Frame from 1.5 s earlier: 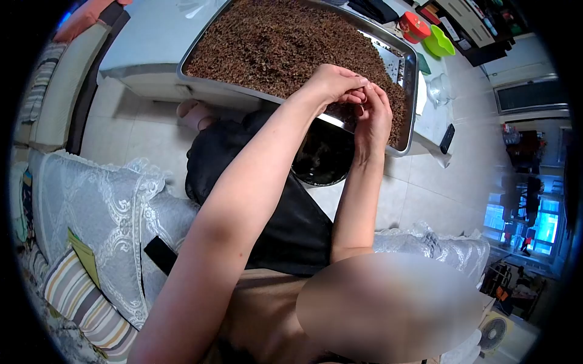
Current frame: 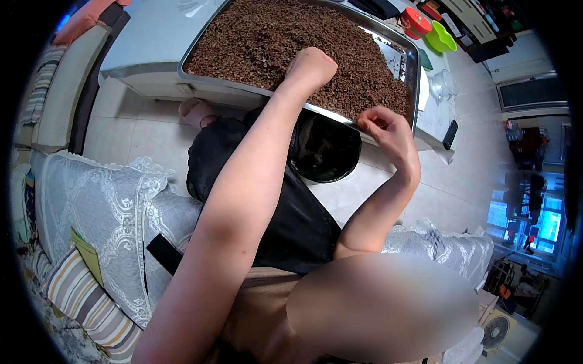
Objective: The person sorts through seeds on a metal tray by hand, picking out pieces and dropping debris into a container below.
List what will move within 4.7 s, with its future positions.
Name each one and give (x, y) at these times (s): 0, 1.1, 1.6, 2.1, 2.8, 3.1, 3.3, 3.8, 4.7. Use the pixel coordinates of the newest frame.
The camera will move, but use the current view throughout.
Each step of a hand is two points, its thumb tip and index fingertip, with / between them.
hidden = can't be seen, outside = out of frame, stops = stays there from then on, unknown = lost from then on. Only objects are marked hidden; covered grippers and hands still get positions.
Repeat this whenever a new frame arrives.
left hand: (328, 65)/(330, 68) (364, 70)/(362, 71) (361, 76)/(362, 81) (368, 79)/(363, 84) (365, 79)/(361, 83) (364, 77)/(363, 82) (368, 81)/(366, 85) (351, 68)/(363, 63) (353, 59)/(357, 57)
right hand: (364, 120)/(363, 118) (370, 78)/(366, 78) (377, 82)/(370, 81) (370, 80)/(365, 82) (369, 81)/(364, 82) (378, 85)/(372, 84) (374, 83)/(368, 82) (393, 88)/(388, 83) (366, 141)/(365, 137)

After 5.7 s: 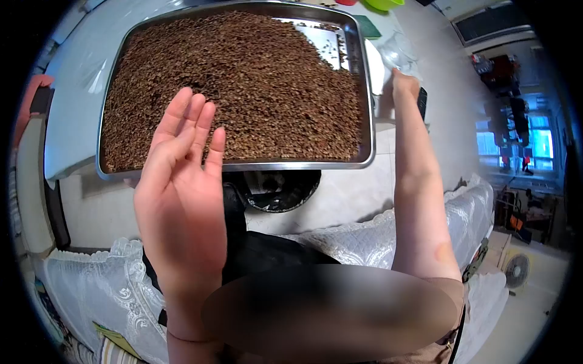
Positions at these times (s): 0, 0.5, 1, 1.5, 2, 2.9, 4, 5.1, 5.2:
black lined trash bin: (278, 188) (278, 188) (278, 188) (278, 188) (278, 188) (278, 188) (286, 174) (268, 238) (268, 238)
left hand: (175, 129)/(185, 96) (165, 147)/(168, 107) (178, 143)/(179, 119) (247, 108)/(241, 91) (269, 101)/(275, 104) (275, 103)/(278, 110) (207, 123)/(209, 109) (149, 133)/(157, 117) (152, 130)/(160, 114)
right hand: (392, 70)/(402, 81) (397, 69)/(397, 73) (296, 104)/(290, 98) (285, 108)/(288, 104) (277, 108)/(278, 97) (284, 121)/(292, 117) (309, 188)/(315, 178) (247, 121)/(233, 114) (272, 116)/(265, 108)

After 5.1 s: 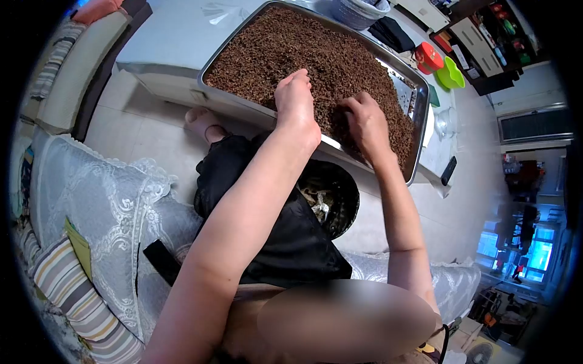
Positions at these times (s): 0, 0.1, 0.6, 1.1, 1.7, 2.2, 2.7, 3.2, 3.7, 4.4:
small dried seed sprig: hidden hidden (382, 120) (378, 109) (380, 109) (379, 110) (383, 105) (378, 99) (385, 110) hidden
left hand: (305, 73)/(305, 70) (310, 73)/(310, 70) (338, 89)/(339, 85) (374, 108)/(372, 108) (376, 102)/(377, 103) (371, 108)/(375, 112) (379, 105)/(375, 105) (373, 97)/(375, 101) (378, 103)/(375, 109) (356, 95)/(355, 92)
right hand: (351, 113)/(345, 103) (367, 118)/(364, 111) (391, 112)/(387, 109) (379, 110)/(382, 105) (381, 109)/(387, 105) (383, 111)/(387, 108) (385, 107)/(389, 100) (385, 103)/(385, 97) (391, 111)/(389, 113) (394, 140)/(397, 136)

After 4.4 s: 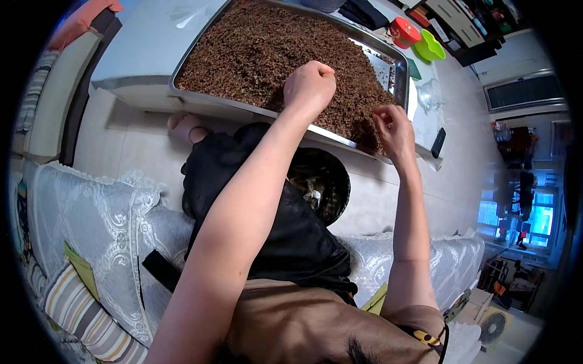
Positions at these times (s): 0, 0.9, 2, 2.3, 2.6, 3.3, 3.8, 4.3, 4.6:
left hand: (328, 76)/(328, 73) (357, 80)/(359, 81) (357, 81)/(365, 88) (356, 80)/(364, 87) (349, 77)/(361, 77) (358, 81)/(364, 89) (332, 71)/(347, 75) (373, 100)/(372, 101) (358, 89)/(357, 92)
right hand: (375, 117)/(378, 112) (367, 83)/(359, 87) (363, 90)/(364, 86) (366, 90)/(366, 84) (368, 89)/(369, 81) (362, 93)/(366, 87) (378, 90)/(375, 91) (378, 101)/(377, 104) (371, 100)/(371, 104)

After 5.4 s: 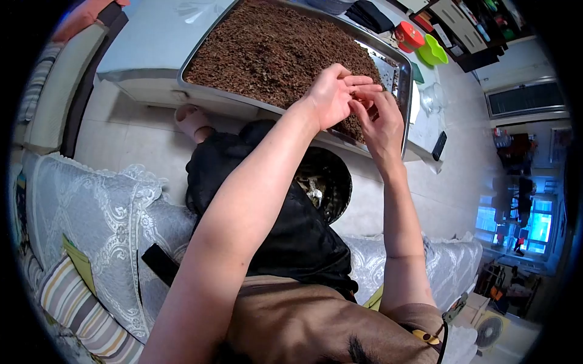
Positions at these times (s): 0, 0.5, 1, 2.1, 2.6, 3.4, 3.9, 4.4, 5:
left hand: (349, 74)/(372, 82) (359, 81)/(373, 87) (367, 83)/(368, 94) (333, 64)/(329, 64) (334, 66)/(336, 64) (360, 85)/(358, 87) (357, 85)/(357, 89) (358, 88)/(356, 96) (352, 91)/(353, 95)
right hand: (357, 104)/(364, 98) (363, 89)/(363, 86) (373, 84)/(366, 83) (356, 116)/(357, 112) (374, 99)/(374, 100) (371, 89)/(367, 91) (360, 90)/(358, 94) (358, 94)/(359, 95) (362, 86)/(361, 82)

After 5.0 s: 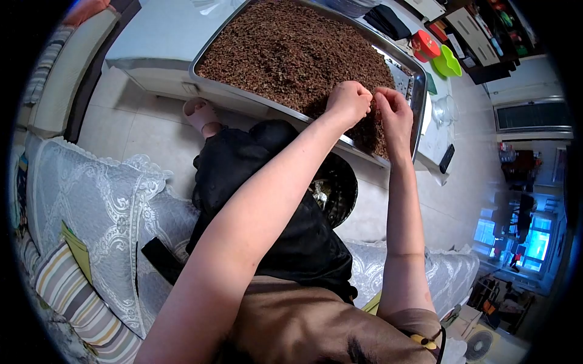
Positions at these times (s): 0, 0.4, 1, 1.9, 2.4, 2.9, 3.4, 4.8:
small dried seed sprig: hidden hidden (377, 84) (372, 87) (381, 91) (379, 91) (382, 88) (362, 144)
left hand: (368, 98)/(368, 103) (356, 101)/(347, 100) (370, 85)/(364, 82) (370, 84)/(371, 87) (376, 88)/(376, 92) (374, 86)/(378, 91) (372, 78)/(372, 87) (358, 74)/(371, 73)
right hand: (379, 95)/(377, 91) (329, 60)/(325, 48) (382, 88)/(382, 82) (377, 90)/(378, 87) (382, 87)/(378, 88) (386, 88)/(379, 90) (392, 82)/(386, 85) (371, 141)/(369, 143)

